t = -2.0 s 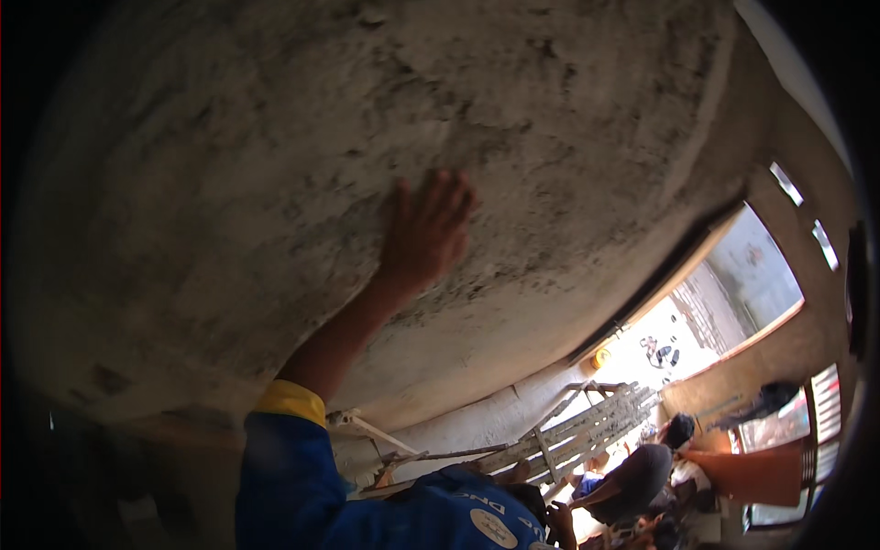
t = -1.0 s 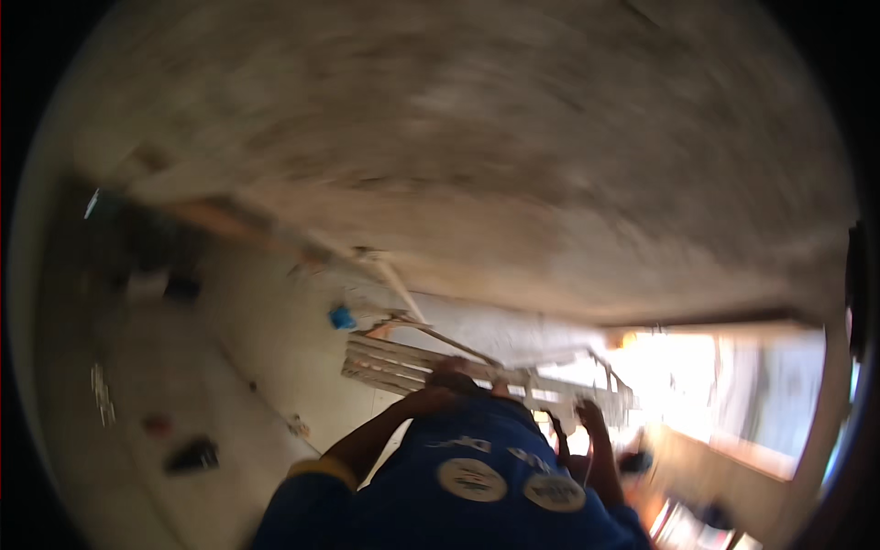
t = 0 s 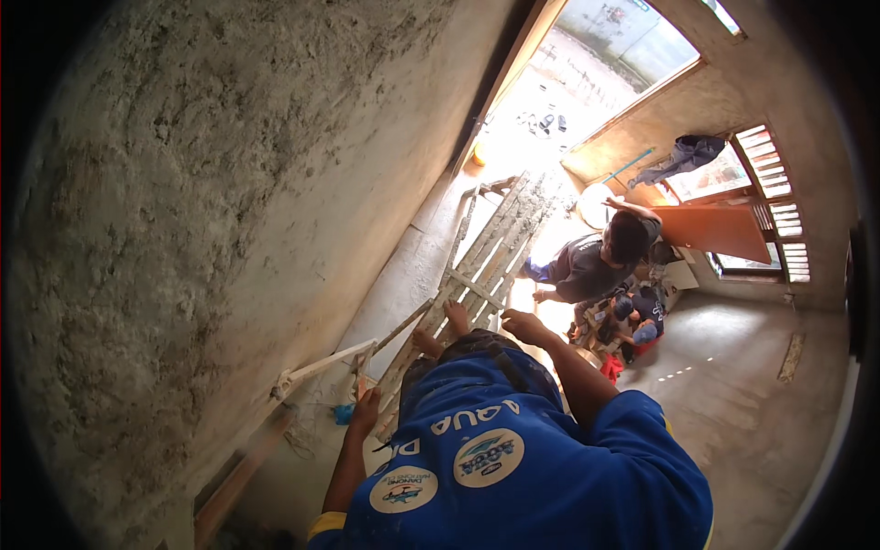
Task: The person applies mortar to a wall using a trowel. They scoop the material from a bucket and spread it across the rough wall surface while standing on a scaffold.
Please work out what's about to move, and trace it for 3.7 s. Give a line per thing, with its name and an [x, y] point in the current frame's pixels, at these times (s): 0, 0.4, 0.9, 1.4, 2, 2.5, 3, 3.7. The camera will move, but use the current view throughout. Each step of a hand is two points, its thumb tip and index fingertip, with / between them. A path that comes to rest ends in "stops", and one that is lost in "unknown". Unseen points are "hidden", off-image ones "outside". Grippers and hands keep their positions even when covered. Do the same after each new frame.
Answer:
round mortar bucket: [597, 206] [597, 206] [597, 206] [597, 206] [597, 206] [496, 215] [483, 247] [401, 361]
left hand: [373, 390]/[373, 391] [381, 401]/[381, 400] [389, 399]/[392, 400] [392, 408]/[393, 408] [476, 400]/[454, 407] [505, 385]/[472, 397] [504, 370]/[471, 375] [500, 362]/[474, 379]
right hand: [502, 325]/[500, 319] [505, 336]/[502, 327] [512, 337]/[508, 333] [522, 323]/[521, 316] [524, 274]/[525, 269] [538, 238]/[536, 241] [532, 236]/[535, 238] [444, 331]/[443, 329]

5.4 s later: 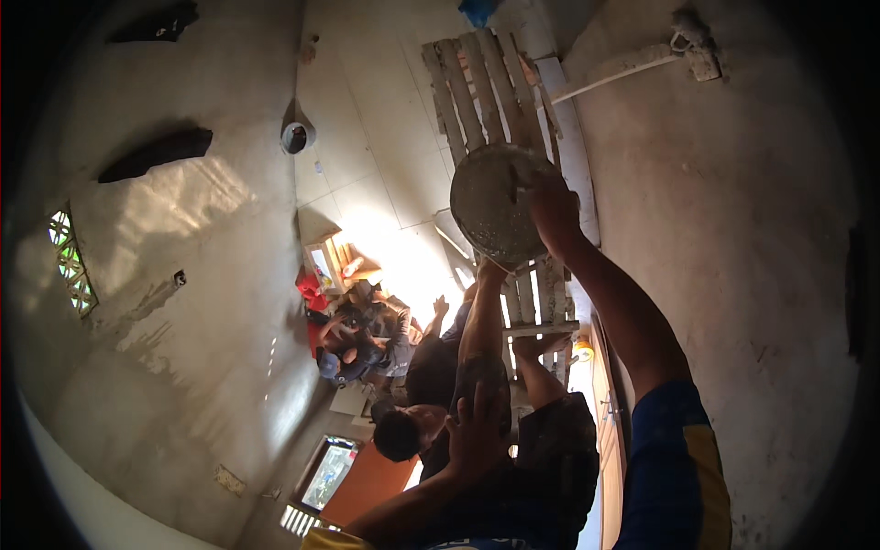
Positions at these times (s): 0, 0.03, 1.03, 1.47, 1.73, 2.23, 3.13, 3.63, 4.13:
steel trowel with wooden handle: [517, 188] [517, 187] [547, 247] [517, 246] [528, 231] [521, 203] [763, 370] [536, 457] hidden
left hand: [506, 435]/[498, 393] [509, 435]/[500, 392] [505, 427]/[497, 384] [499, 434]/[493, 388] [501, 431]/[501, 386] [512, 427]/[503, 387] [474, 449]/[481, 435] [451, 429]/[455, 416] [494, 452]/[495, 433]
right hand: [531, 200]/[531, 193] [537, 202]/[535, 196] [535, 281]/[545, 270] [526, 284]/[533, 267] [542, 280]/[549, 264] [632, 409]/[647, 388] unknown

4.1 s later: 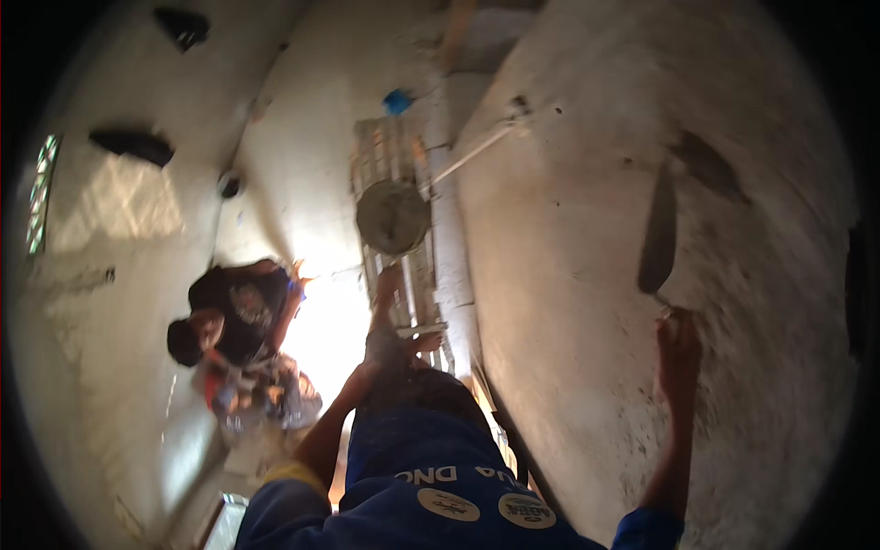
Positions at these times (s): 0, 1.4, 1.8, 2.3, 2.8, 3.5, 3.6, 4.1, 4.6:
steel trowel with wooden handle: [659, 247] [378, 222] [638, 77] [670, 82] [735, 119] [545, 184] [475, 208] [393, 239] [405, 228]
left hand: [385, 372]/[383, 365] [393, 382]/[373, 355] [364, 354]/[352, 340] [343, 329]/[334, 320] [335, 323]/[328, 316] [387, 362]/[374, 338] [394, 368]/[373, 336] [395, 366]/[375, 338] [394, 361]/[380, 331]
right hand: [656, 321]/[666, 310] [410, 259]/[417, 250] [670, 168]/[660, 172] [672, 115]/[671, 127] [747, 180]/[759, 181] [567, 240]/[575, 237] [501, 243]/[508, 238] [409, 249]/[413, 246] [423, 255]/[428, 251]

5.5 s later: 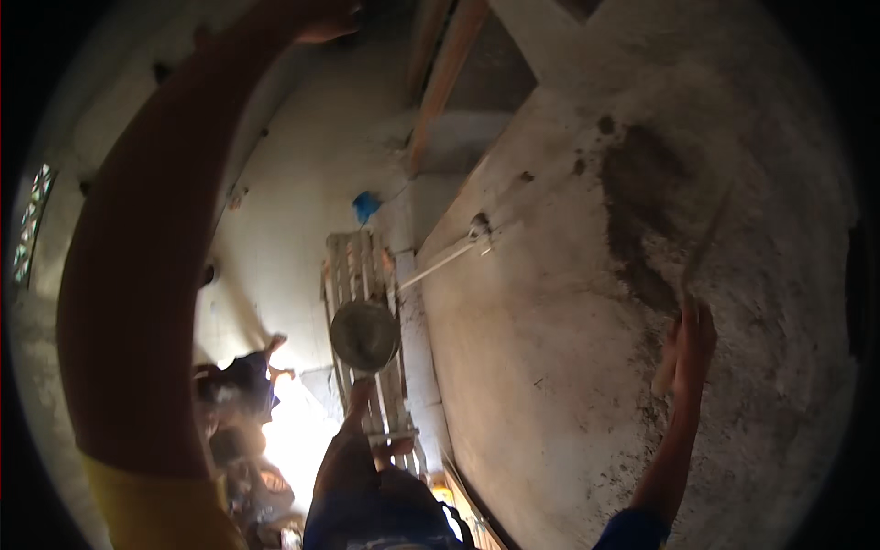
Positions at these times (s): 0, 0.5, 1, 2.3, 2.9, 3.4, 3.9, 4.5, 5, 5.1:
steel trowel with wooden handle: [701, 254] [472, 428] [390, 307] [402, 307] [632, 165] [727, 183] [560, 94] [654, 134] [588, 108] [525, 117]
left hand: [345, 12]/outside [417, 74]/[453, 31] [367, 462]/[348, 438] [351, 445]/[330, 433] [324, 424]/[312, 421] [297, 415]/[291, 418] [304, 409]/[302, 408] [296, 438]/[298, 432] [314, 438]/[312, 434] [312, 441]/[311, 438]
right hand: [687, 302]/[679, 308] [479, 461]/[485, 460] [408, 322]/[408, 318] [442, 350]/[446, 343] [648, 195]/[648, 207] [742, 232]/[748, 231] [636, 144]/[620, 154] [672, 162]/[670, 170] [646, 169]/[651, 160] [596, 151]/[586, 157]

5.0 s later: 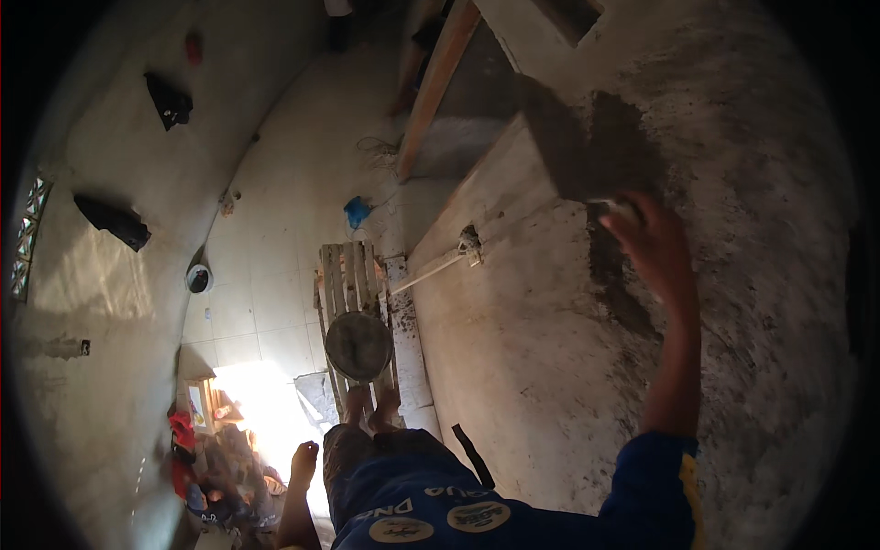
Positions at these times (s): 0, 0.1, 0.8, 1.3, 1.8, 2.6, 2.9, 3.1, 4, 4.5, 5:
steel trowel with wooden handle: [561, 154] [501, 167] [398, 337] [376, 354] [369, 349] [689, 180] [633, 152] [687, 173] [611, 79] [391, 336] [375, 364]
left hand: [316, 448]/[314, 444] [314, 451]/[313, 448] [385, 472]/[357, 455] [379, 478]/[354, 460] [366, 469]/[342, 448] [274, 431]/[277, 429] [281, 446]/[281, 452] [286, 451]/[289, 458] [299, 472]/[302, 470] [376, 470]/[355, 455] [374, 479]/[352, 465]
right hand: [612, 213]/[621, 201] [565, 200]/[558, 201] [425, 345]/[428, 336] [392, 356]/[393, 357] [400, 363]/[405, 358] [698, 211]/[686, 214] [650, 178]/[647, 191] [697, 199]/[690, 211] [618, 145]/[625, 149] [402, 352]/[407, 351] [380, 378]/[386, 373]

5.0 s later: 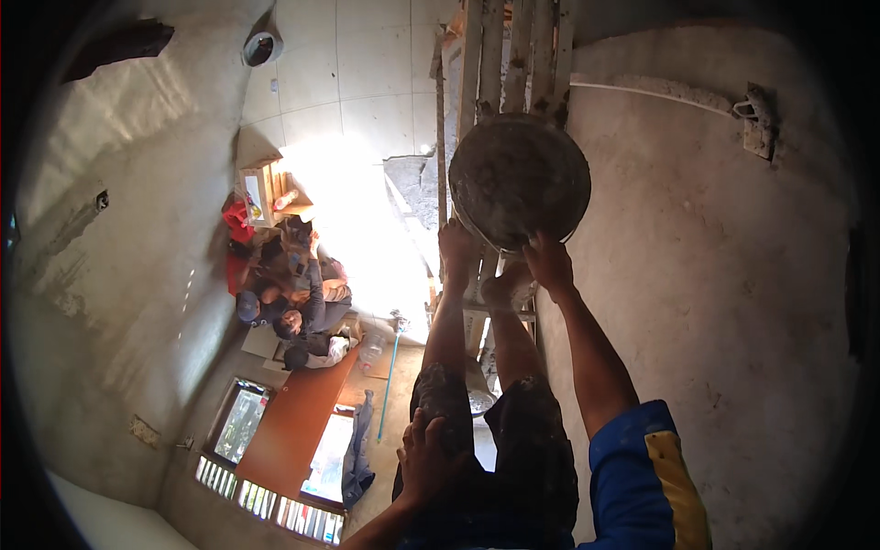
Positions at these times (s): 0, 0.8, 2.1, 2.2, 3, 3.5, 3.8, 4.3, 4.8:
steel trowel with wooden handle: [520, 217] hidden hidden hidden hidden hidden hidden [578, 161] [515, 207]
left hand: [465, 455]/[438, 421] [358, 384]/[350, 370] [306, 365]/[303, 346] [302, 371]/[300, 351] [340, 391]/[337, 373] [304, 368]/[300, 347] [367, 398]/[369, 383] [462, 434]/[431, 394] [461, 447]/[426, 401]

